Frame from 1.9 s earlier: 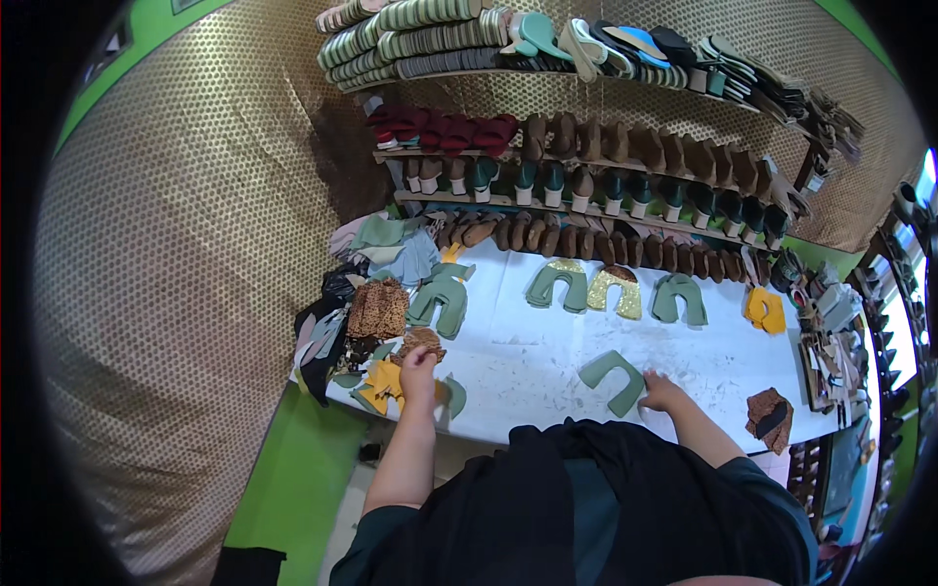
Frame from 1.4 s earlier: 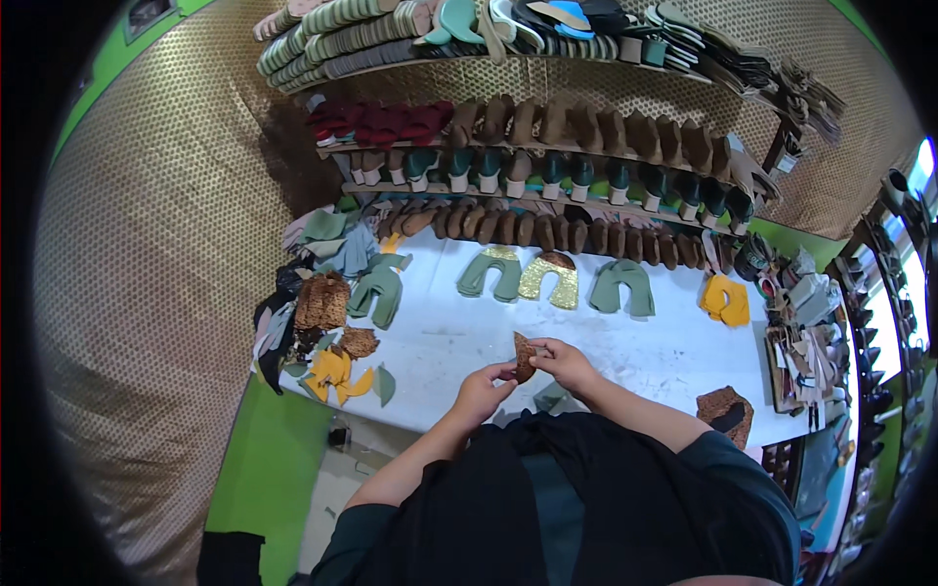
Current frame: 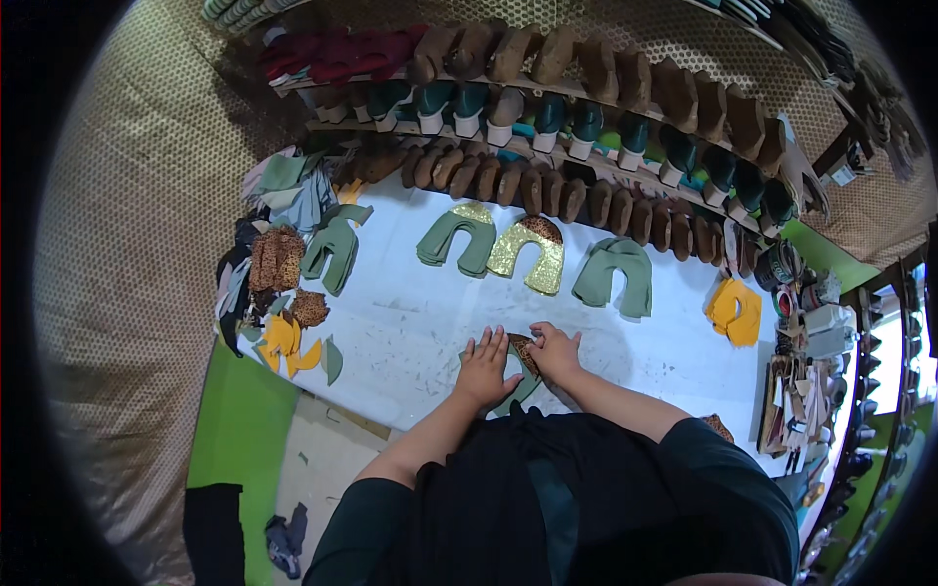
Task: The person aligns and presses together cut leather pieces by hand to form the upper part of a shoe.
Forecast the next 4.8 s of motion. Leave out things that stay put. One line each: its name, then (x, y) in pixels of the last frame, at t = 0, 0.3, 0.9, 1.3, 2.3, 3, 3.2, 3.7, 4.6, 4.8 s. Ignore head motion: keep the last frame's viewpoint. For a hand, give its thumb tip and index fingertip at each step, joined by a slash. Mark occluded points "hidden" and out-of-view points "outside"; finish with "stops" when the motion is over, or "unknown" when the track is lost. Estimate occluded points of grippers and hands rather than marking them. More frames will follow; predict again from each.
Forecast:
right hand: (529, 347)/(533, 330) (531, 348)/(537, 329) (534, 349)/(539, 329) (546, 369)/(533, 356) (543, 375)/(535, 368) (544, 378)/(536, 368) (545, 380)/(536, 370) (547, 379)/(538, 366) (524, 355)/(514, 335) (523, 356)/(514, 336)

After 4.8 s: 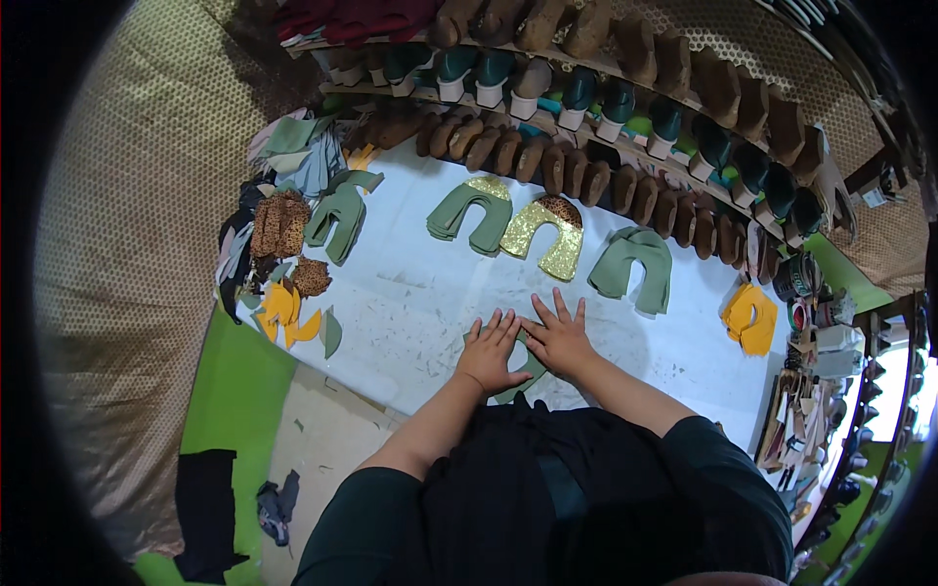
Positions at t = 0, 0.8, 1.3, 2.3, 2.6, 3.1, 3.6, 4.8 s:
green U-shaped leather upper: (529, 363) (530, 357) (528, 361) (526, 352) (528, 355) (519, 338) stops
right hand: (530, 342)/(522, 320) (535, 371)/(529, 336) (535, 353)/(540, 313) (527, 363)/(524, 323) (530, 368)/(530, 326) (552, 390)/(543, 359) (550, 332)/(554, 311) (640, 271)/(657, 265)

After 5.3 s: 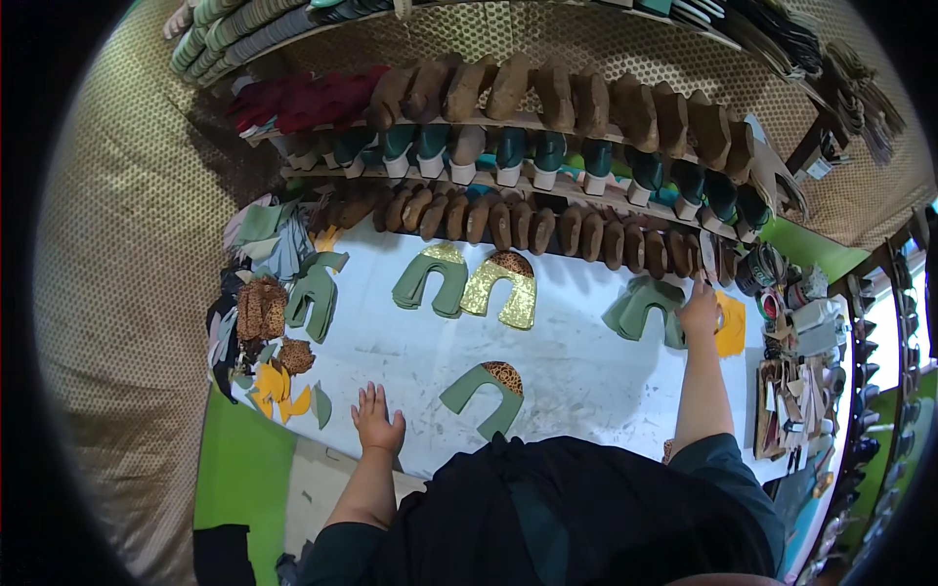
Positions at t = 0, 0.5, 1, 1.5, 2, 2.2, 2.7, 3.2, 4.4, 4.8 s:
green U-shaped leather upper: (491, 387) (491, 387) (491, 387) (535, 363) (574, 291) (562, 292) (577, 291) stops
leopard-print toe cap: (504, 375) (504, 375) (504, 375) (554, 346) (577, 271) stops
green U-shaped leather upper: hidden hidden hidden hidden hidden hidden hidden (654, 294) (483, 397) (480, 396)
right hand: (676, 308)/(693, 284) (508, 383)/(508, 361) (549, 349)/(548, 341) (556, 345)/(555, 340) (583, 272)/(583, 263) (576, 283)/(584, 265) (603, 300)/(614, 281) (619, 301)/(628, 278) (502, 381)/(506, 358) (501, 401)/(503, 361)

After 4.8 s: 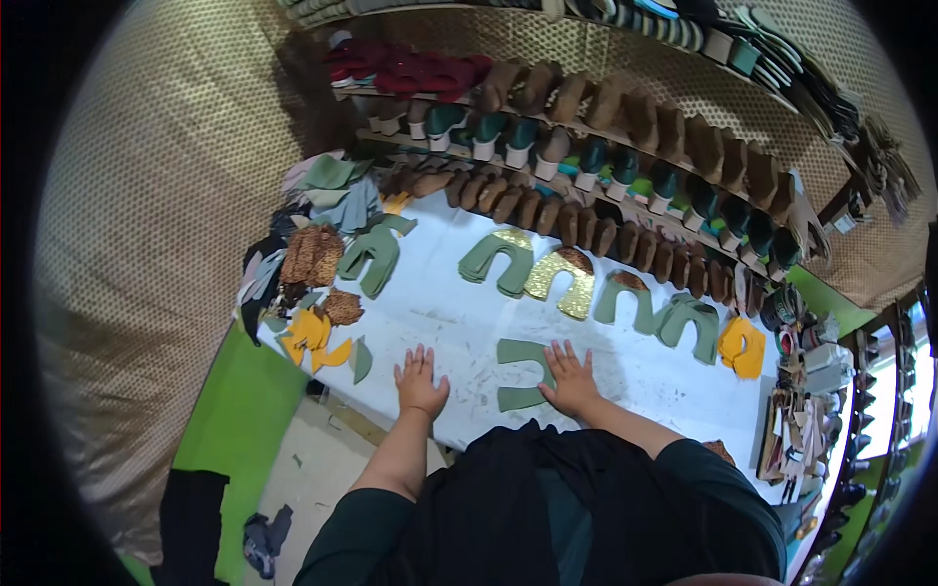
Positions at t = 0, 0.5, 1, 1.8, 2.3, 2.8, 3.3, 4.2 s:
bunch of leopard-print pieces: (342, 306) (342, 306) (342, 306) (353, 306) (356, 312) (429, 322) (541, 359) (621, 385)
left hand: (444, 379)/(429, 351) (450, 382)/(436, 350) (367, 346)/(356, 327) (358, 310)/(340, 301) (364, 315)/(361, 304) (430, 324)/(426, 312) (512, 359)/(502, 329) unknown

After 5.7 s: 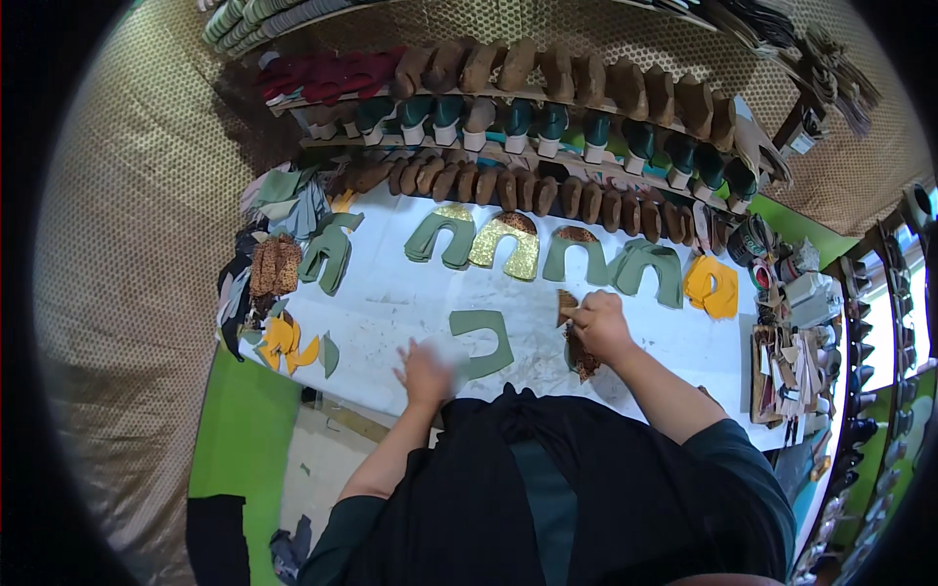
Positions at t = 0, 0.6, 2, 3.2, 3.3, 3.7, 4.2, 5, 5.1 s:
leopard-print toe cap: (566, 306) (512, 330) stops
left hand: (447, 365)/(427, 343) (495, 352)/(499, 319) (497, 351)/(505, 320) unknown
right hand: (577, 323)/(567, 314) (522, 345)/(511, 335) (529, 351)/(520, 345) (524, 362)/(517, 353) (524, 362)/(517, 354) (524, 364)/(516, 355) stops

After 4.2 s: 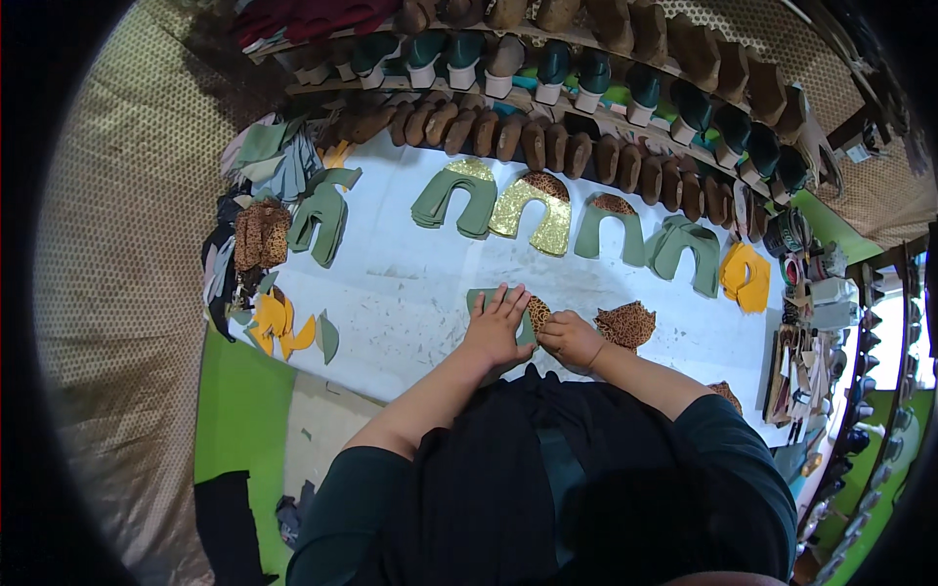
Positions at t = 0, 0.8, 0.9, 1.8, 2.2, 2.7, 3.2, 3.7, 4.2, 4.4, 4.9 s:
leopard-print toe cap: (538, 312) (539, 314) (539, 314) (537, 313) (537, 314) (537, 314) (538, 313) (537, 325) stops
right hand: (548, 349)/(539, 340) (547, 353)/(538, 343) (549, 354)/(539, 344) (543, 347)/(538, 342) (546, 355)/(540, 347) (545, 357)/(538, 346) (548, 344)/(538, 332) (530, 304)/(531, 296) stops

